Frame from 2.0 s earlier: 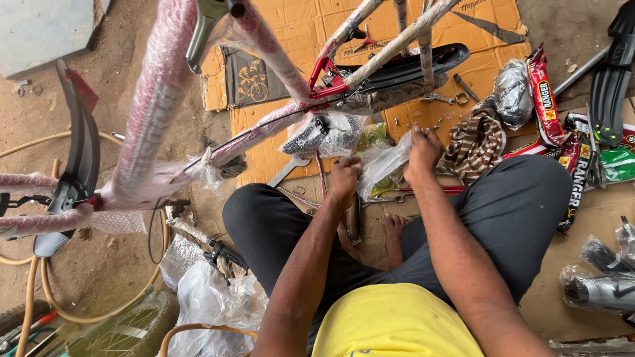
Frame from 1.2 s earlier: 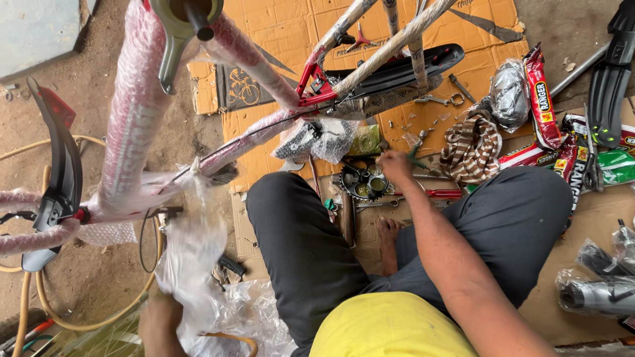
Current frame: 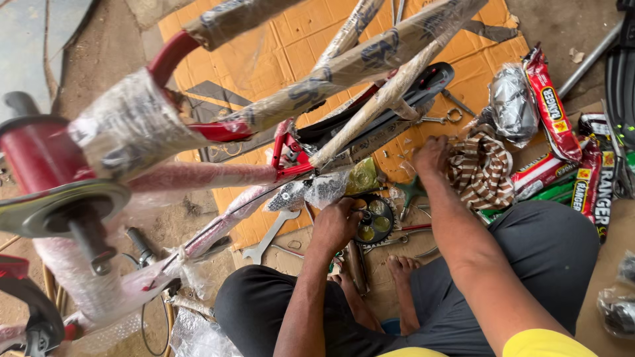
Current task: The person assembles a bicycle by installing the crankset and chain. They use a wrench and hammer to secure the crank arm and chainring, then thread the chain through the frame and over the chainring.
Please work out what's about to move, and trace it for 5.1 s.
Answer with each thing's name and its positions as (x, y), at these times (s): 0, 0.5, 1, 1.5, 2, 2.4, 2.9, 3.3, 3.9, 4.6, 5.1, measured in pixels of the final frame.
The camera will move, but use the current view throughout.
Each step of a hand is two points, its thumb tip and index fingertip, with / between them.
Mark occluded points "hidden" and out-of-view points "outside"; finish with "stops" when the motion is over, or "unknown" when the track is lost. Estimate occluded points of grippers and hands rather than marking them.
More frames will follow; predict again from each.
left hand: (360, 213)/(352, 202) (363, 199)/(356, 192) (339, 166)/(343, 156) (330, 167)/(339, 160) (326, 172)/(330, 168) (340, 174)/(344, 172) (370, 169)/(374, 167) (410, 164)/(419, 158) (410, 169)/(415, 168) (328, 184)/(334, 186) (341, 185)/(341, 182)
right hand: (419, 150)/(426, 144) (423, 143)/(422, 140) (419, 149)/(419, 145) (414, 155)/(412, 157) (398, 161)/(396, 160) (374, 149)/(378, 148) (401, 157)/(408, 153) (523, 188)/(527, 191) (594, 284)/(597, 287) (419, 149)/(414, 137) (399, 142)/(403, 127)

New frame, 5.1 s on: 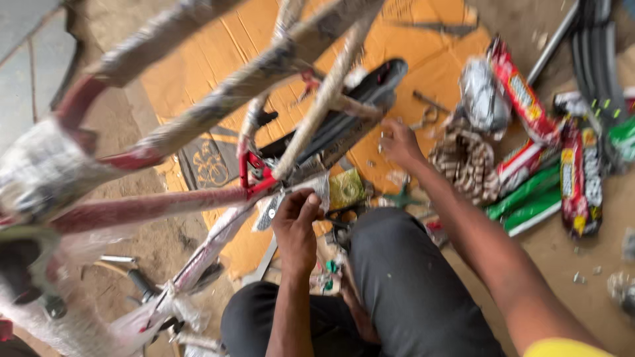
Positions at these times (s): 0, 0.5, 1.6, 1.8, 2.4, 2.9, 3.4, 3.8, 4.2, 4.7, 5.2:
black crank arm: hidden hidden hidden hidden hidden hidden hidden hidden (332, 214) (289, 230) (292, 246)
black chainring with crank: (354, 238) (354, 238) (354, 238) (354, 238) (354, 238) (354, 238) (354, 238) (354, 238) (354, 238) (345, 249) (371, 205)
left hand: (314, 197)/(315, 193) (303, 239)/(313, 238) (291, 240)/(299, 245) (291, 238)/(304, 243) (296, 233)/(308, 240) (297, 224)/(307, 236) (298, 212)/(302, 219) (269, 231)/(272, 232) (275, 230)/(277, 233) (292, 221)/(294, 221) (269, 226)/(288, 220)
right hand: (378, 138)/(380, 122) (304, 249)/(295, 223) (316, 238)/(308, 233) (317, 233)/(311, 233) (319, 241)/(313, 234) (314, 227)/(312, 229) (344, 182)/(348, 188) (345, 204)/(344, 196) (357, 201)/(366, 198) (329, 217)/(338, 211) (371, 189)/(384, 186)

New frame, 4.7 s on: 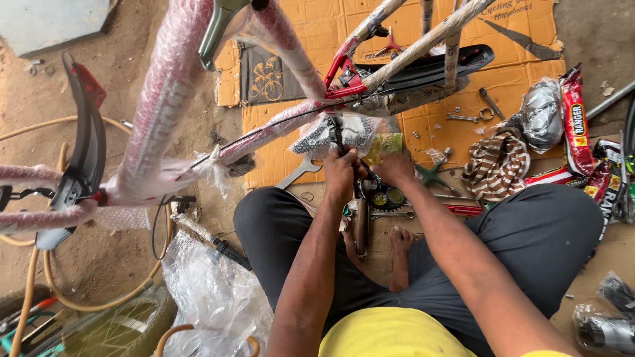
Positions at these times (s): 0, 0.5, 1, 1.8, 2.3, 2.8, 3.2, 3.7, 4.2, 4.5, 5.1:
red wrapped bicycle frame: (248, 89) (248, 89) (248, 89) (232, 41) (241, 78) (249, 40) (249, 35) stops
black crank arm: (347, 154) (348, 166) (346, 141) (328, 132) (204, 156) outside outside outside outside outside outside
black chainring with crank: (387, 190) (434, 159) (434, 147) (434, 147) (434, 147) hidden hidden hidden hidden hidden hidden
silver cotter pin: hidden hidden hidden hidden hidden hidden (357, 180) (346, 186) stops
left hand: (355, 146)/(355, 148) (339, 139)/(353, 143) (345, 136)/(357, 143) (338, 137)/(344, 139) (218, 157)/(209, 141) outside outside outside outside outside outside
right hand: (372, 166)/(380, 165) (414, 160)/(426, 162) (358, 208)/(376, 206) (338, 116)/(350, 90) (321, 117)/(330, 117) (348, 144)/(348, 140) (357, 184)/(349, 176) (343, 184)/(341, 183) (354, 190)/(349, 180) (349, 186)/(342, 182) (352, 186)/(348, 185)

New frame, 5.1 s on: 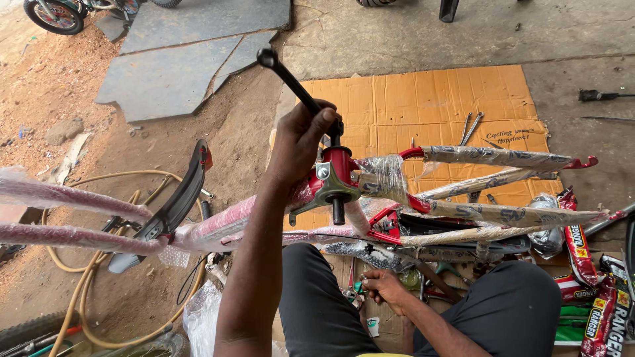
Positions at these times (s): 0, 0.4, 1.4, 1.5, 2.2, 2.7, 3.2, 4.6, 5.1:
black crank arm: (301, 93) (295, 100) (289, 109) (289, 111) (284, 117) (286, 117) (287, 115) (277, 101) (283, 104)
silver cotter pin: (363, 281) (362, 278) (346, 130) (344, 131) (339, 133) (338, 132) (337, 128) (334, 122) (334, 122)
left hand: (325, 109)/(330, 108) (332, 123)/(331, 119) (328, 131)/(330, 128) (330, 132)/(330, 129) (326, 132)/(328, 130) (324, 132)/(328, 129) (328, 130)/(330, 127) (310, 117)/(308, 119) (319, 127)/(320, 117)
right hand: (366, 281)/(361, 279) (366, 280)/(363, 280) (355, 126)/(350, 122) (351, 127)/(346, 122) (342, 136)/(345, 128) (344, 131)/(347, 127) (342, 129)/(346, 128) (463, 309)/(440, 298) (433, 269)/(441, 261)

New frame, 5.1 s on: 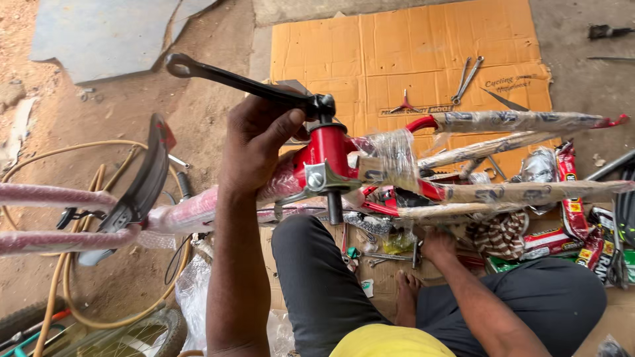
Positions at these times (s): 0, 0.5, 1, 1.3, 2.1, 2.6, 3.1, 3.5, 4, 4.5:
black crank arm: (250, 86) (253, 90) (244, 101) (251, 114) (247, 119) (248, 123) (253, 113) (253, 118) (251, 111) (386, 80)
wooden-handled hammer: (434, 248) (428, 240) (421, 306) (474, 149) (377, 109) (358, 114) (343, 119) (363, 122) (383, 126) (373, 267)
left hand: (300, 114)/(300, 98) (308, 120)/(309, 100) (208, 43)/(230, 41) (185, 56)/(237, 75) (160, 75)/(206, 93) (180, 74)/(221, 96) (194, 63)/(233, 84) (200, 65)/(238, 84) (197, 55)/(232, 74) (478, 53)/(448, 47)
right hand: (427, 235)/(435, 227) (411, 237)/(421, 244) (438, 331)/(412, 302) (437, 206)/(436, 133) (396, 168)/(392, 68) (474, 153)/(495, 22) (387, 177)/(379, 81) (487, 163)/(487, 73) (418, 181)/(406, 141) (397, 289)/(401, 280)

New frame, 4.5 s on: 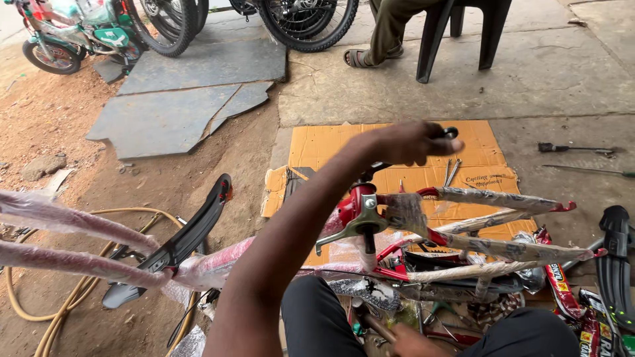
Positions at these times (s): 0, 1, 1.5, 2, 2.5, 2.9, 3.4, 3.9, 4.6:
black crank arm: (402, 154) (397, 181) (388, 180) (386, 182) (383, 186) (386, 182) (388, 185) (379, 191) (366, 178)
wooden-handled hammer: (377, 327) (371, 342) stops
small metal nut: hidden hidden hidden (361, 181) (375, 157) (366, 176) (369, 178) (372, 179) hidden
left hand: (461, 143)/(441, 140) (303, 260)/(311, 262) (404, 232)/(403, 236) (373, 186)/(386, 184) (370, 185)/(384, 184) (371, 189)/(387, 184) (370, 196)/(384, 189) (375, 192)/(389, 187) (370, 196)/(379, 188)
right hand: (400, 356)/(404, 350) (392, 336)/(386, 335) (429, 206)/(420, 202) (362, 175)/(357, 169) (375, 162)/(369, 154) (369, 179)/(368, 172) (371, 181)/(371, 175) (386, 165)/(382, 164) (372, 179)/(365, 161)

